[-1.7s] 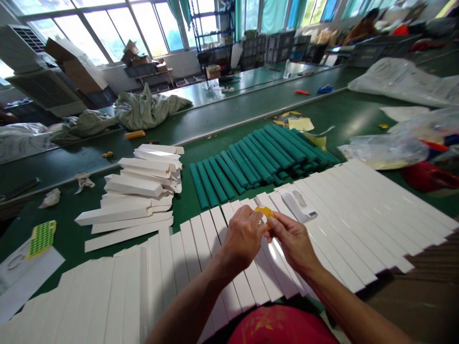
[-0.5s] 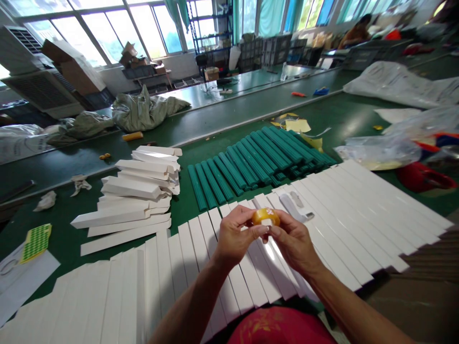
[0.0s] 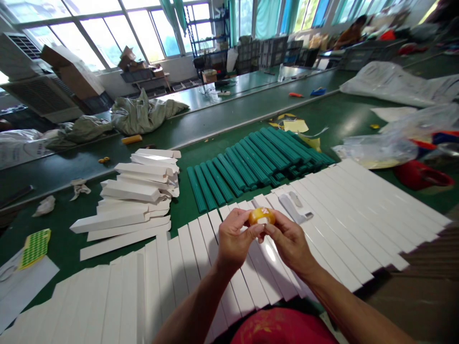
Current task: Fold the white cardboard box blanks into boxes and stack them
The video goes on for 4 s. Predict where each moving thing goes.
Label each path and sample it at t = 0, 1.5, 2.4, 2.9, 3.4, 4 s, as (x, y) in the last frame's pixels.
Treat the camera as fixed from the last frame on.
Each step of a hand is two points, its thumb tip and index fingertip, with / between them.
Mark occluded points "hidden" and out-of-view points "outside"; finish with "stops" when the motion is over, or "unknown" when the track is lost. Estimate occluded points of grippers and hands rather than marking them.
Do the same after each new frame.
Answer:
yellow tape roll: (262, 217) (257, 214) (251, 213) (252, 214) (252, 216) (256, 214)
left hand: (264, 226)/(263, 219) (260, 226)/(260, 223) (250, 223)/(250, 217) (250, 225)/(250, 218) (253, 224)/(255, 220) (257, 224)/(252, 207)
right hand: (266, 225)/(259, 215) (262, 219)/(257, 224) (254, 220)/(247, 217) (253, 221)/(249, 222) (253, 220)/(247, 222) (261, 220)/(254, 214)

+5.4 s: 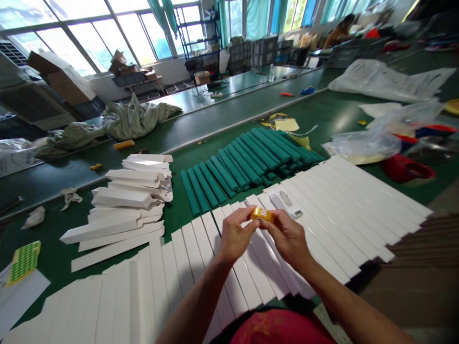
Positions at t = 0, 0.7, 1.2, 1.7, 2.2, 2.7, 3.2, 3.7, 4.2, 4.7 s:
yellow tape roll: (263, 215) (284, 216) (274, 220) (273, 223) (286, 211) (283, 213) (280, 215) (285, 210) (281, 216) (279, 218)
left hand: (257, 222)/(257, 206) (278, 219)/(282, 212) (267, 229)/(277, 227) (268, 238)/(276, 236) (272, 230)/(271, 230) (275, 225)/(282, 219) (272, 223)/(279, 225) (263, 223)/(269, 220) (272, 222)/(277, 218) (270, 221)/(274, 227)
right hand: (264, 222)/(264, 218) (289, 224)/(285, 214) (280, 227)/(276, 217) (282, 225)/(278, 216) (293, 219)/(288, 209) (292, 224)/(284, 214) (288, 226)/(280, 216) (292, 219)/(285, 209) (288, 225)/(281, 215) (284, 225)/(278, 215)

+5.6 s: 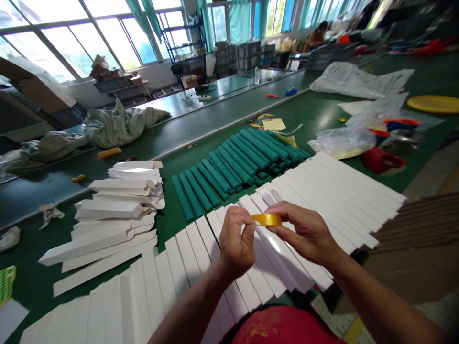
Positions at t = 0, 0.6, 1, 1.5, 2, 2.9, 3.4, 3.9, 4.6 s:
yellow tape roll: (267, 220) (272, 216) (274, 211) (275, 215) (271, 215) (271, 215) (272, 223) (279, 225) (294, 195)
left hand: (251, 226)/(254, 227) (246, 212)/(248, 216) (260, 211)/(256, 208) (265, 215)/(267, 209) (263, 212)/(265, 216) (267, 217)/(265, 225) (270, 215)/(263, 227) (257, 202)/(250, 207) (256, 200)/(253, 204)
right hand: (272, 228)/(270, 222) (275, 224)/(271, 215) (277, 218)/(276, 213) (279, 221)/(274, 215) (275, 220)/(270, 214) (271, 218)/(274, 216) (270, 224)/(273, 224) (276, 223)/(275, 216) (293, 193)/(293, 191)

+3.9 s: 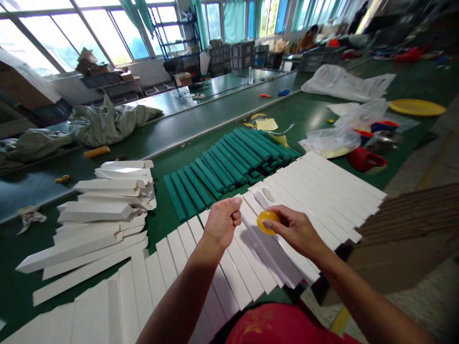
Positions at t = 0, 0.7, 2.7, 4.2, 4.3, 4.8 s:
yellow tape roll: (268, 223) (283, 195) (268, 186) (266, 193) stops
left hand: (246, 201)/(239, 206) (247, 199)/(244, 203) (258, 204)/(256, 198) (254, 198)/(252, 193) (251, 196)/(251, 195) (249, 198)/(256, 200)
right hand: (265, 221)/(264, 215) (282, 192)/(283, 190) (271, 188)/(268, 191) (267, 193)/(264, 187) (268, 188)/(267, 181) (254, 215)/(251, 204)

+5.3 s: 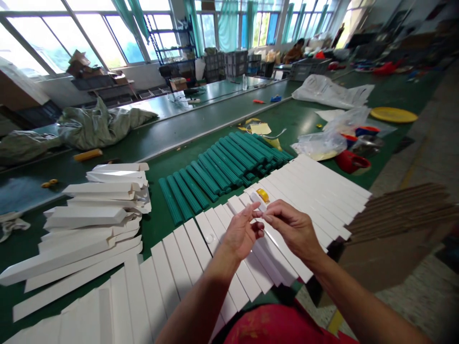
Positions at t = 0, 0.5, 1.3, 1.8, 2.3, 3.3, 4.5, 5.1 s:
small white tape core ring: (209, 237) (209, 237) (210, 238) (215, 235) (223, 229) (237, 230) hidden hidden
left hand: (250, 204)/(258, 205) (251, 215)/(261, 221) (214, 241)/(214, 234) (217, 239)/(218, 228) (228, 234)/(224, 221) (240, 237)/(238, 220) (209, 253)/(209, 256) (209, 253)/(208, 265)
right hand: (265, 215)/(263, 221) (256, 222)/(252, 222) (219, 237)/(222, 241) (218, 230)/(221, 233) (228, 222)/(230, 230) (240, 228)/(241, 237) (352, 244)/(357, 255) (263, 210)/(273, 199)

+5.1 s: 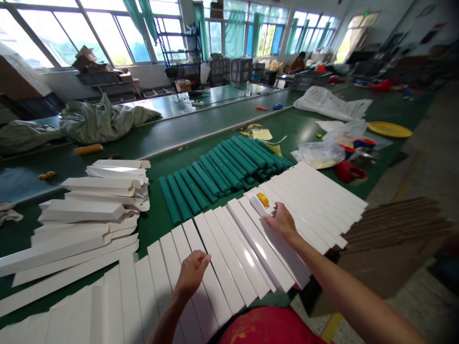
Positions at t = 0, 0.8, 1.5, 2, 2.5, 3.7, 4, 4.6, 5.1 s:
left hand: (208, 253)/(206, 266) (261, 204)/(268, 189) (265, 197)/(273, 195) (266, 197)/(274, 194) (273, 210)/(276, 192) (267, 214)/(267, 190) (179, 212)/(175, 206) (97, 232)/(91, 226) (101, 243)/(100, 233)
right hand: (263, 214)/(273, 203) (281, 201)/(278, 205) (281, 202)/(275, 201) (276, 201)/(280, 203) (282, 204)/(286, 205) (291, 222)/(296, 225) (261, 225)/(266, 231) (172, 222)/(176, 225) (152, 242)/(157, 243)

